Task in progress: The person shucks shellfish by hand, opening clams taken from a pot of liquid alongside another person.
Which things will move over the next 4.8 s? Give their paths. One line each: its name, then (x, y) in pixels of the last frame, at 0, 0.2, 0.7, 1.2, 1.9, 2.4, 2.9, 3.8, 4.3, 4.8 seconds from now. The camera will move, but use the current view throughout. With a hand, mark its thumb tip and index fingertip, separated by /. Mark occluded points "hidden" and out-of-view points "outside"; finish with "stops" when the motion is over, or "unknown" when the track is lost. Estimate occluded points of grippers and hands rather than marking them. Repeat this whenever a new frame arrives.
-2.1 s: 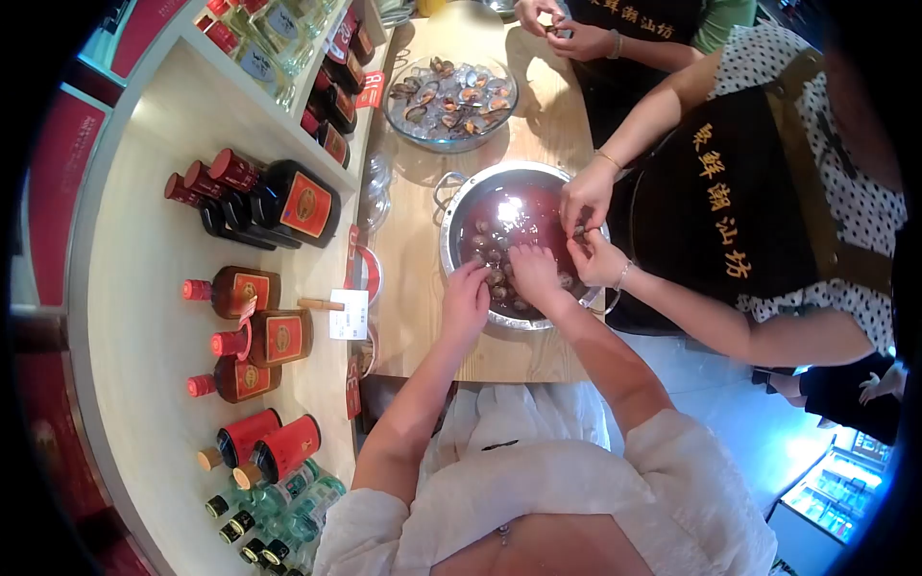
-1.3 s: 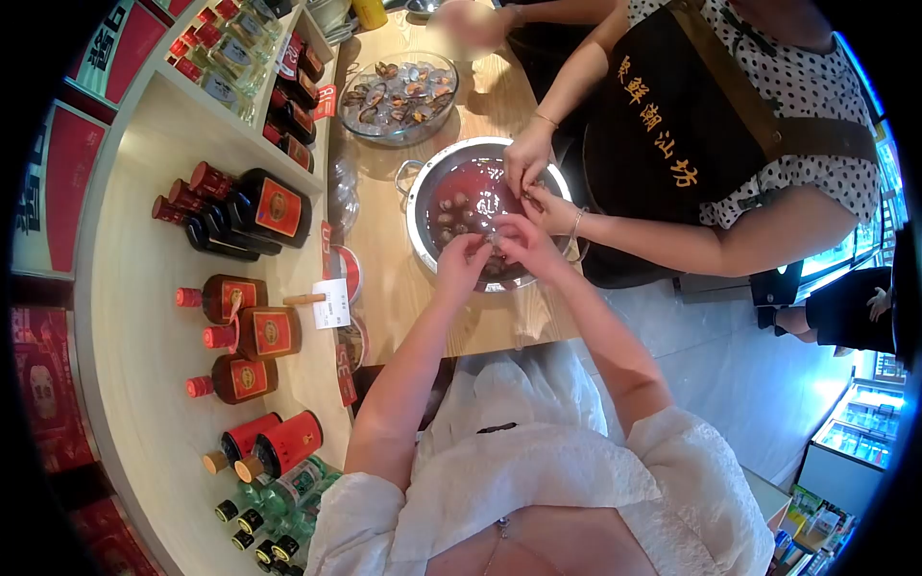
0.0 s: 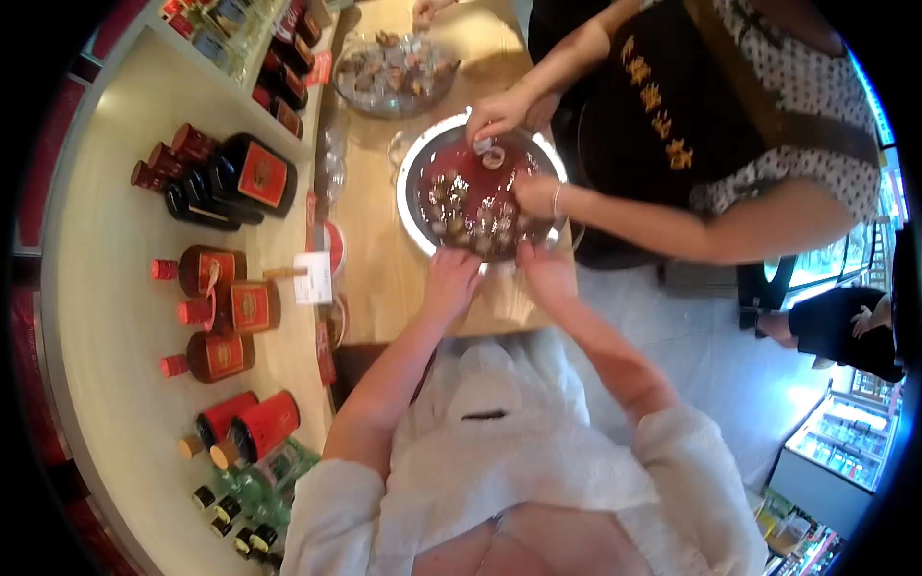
small ribbed clam: hidden hidden (487, 240) (475, 214) (472, 221) (469, 220) (463, 219) (460, 217) (461, 218) (452, 214)
left hand: (483, 273)/(480, 259) (481, 280)/(477, 264) (480, 252)/(479, 241) (472, 225)/(470, 215) (461, 217)/(468, 217) (457, 214)/(459, 214) (451, 216)/(453, 218) (452, 216)/(454, 215) (456, 213)/(460, 219) (443, 207)/(445, 212)
right hand: (524, 262)/(527, 245) (518, 251)/(525, 234) (495, 236)/(487, 247) (480, 220)/(477, 212) (483, 214)/(472, 214) (477, 218)/(480, 205) (476, 212)/(480, 207) (468, 216)/(474, 212) (469, 215)/(475, 211) (485, 207)/(489, 208)

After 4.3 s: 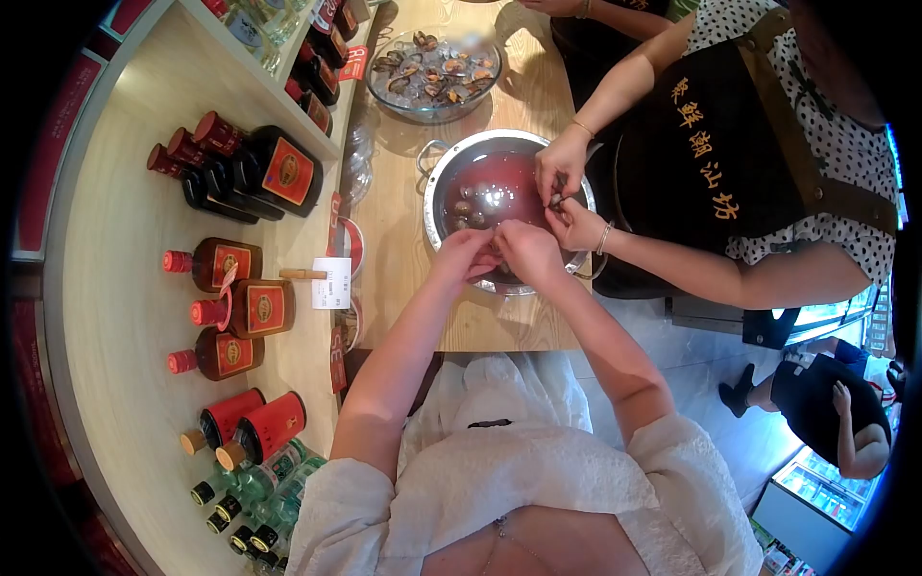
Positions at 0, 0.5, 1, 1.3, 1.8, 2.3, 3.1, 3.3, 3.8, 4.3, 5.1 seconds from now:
small ribbed clam: (493, 238) (483, 231) (474, 221) (472, 218) (438, 128) (424, 62) hidden hidden hidden hidden hidden
left hand: (488, 232)/(490, 237) (475, 224)/(476, 229) (463, 218)/(467, 221) (461, 214)/(467, 217) (425, 127)/(436, 130) (421, 57)/(424, 63) (426, 48)/(428, 53) (421, 45)/(426, 46) (458, 221)/(462, 214) (491, 235)/(494, 224) (500, 299)/(497, 284)
right hand: (501, 236)/(508, 233) (516, 228)/(521, 230) (507, 323)/(501, 304) (513, 342)/(506, 323) (530, 358)/(522, 351) (537, 348)/(530, 339) (530, 244)/(524, 230) (516, 236)/(518, 222) (491, 208)/(487, 189) (505, 234)/(504, 218) (529, 273)/(537, 251)

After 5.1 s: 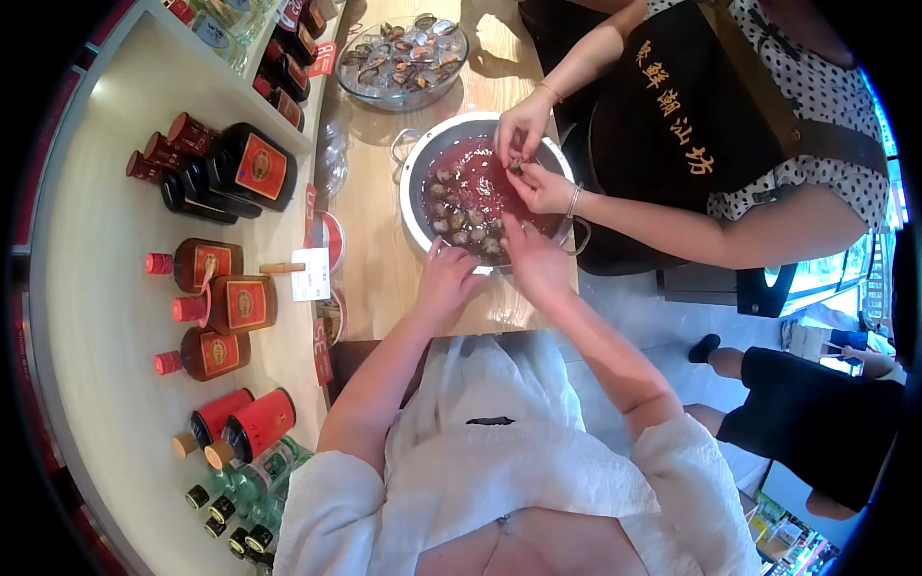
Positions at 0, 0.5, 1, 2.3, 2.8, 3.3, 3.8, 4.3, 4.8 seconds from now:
left hand: (480, 277)/(476, 263) (480, 278)/(476, 263) (493, 251)/(491, 237) (489, 262)/(489, 243) (486, 257)/(484, 242) (489, 258)/(480, 245) (486, 252)/(483, 240) (476, 234)/(481, 230) (483, 234)/(483, 238)
right hand: (506, 246)/(512, 224) (519, 260)/(521, 239) (509, 239)/(497, 228) (498, 257)/(494, 255) (495, 259)/(492, 251) (494, 257)/(488, 256) (492, 249)/(485, 249) (505, 231)/(486, 230) (498, 231)/(485, 227)

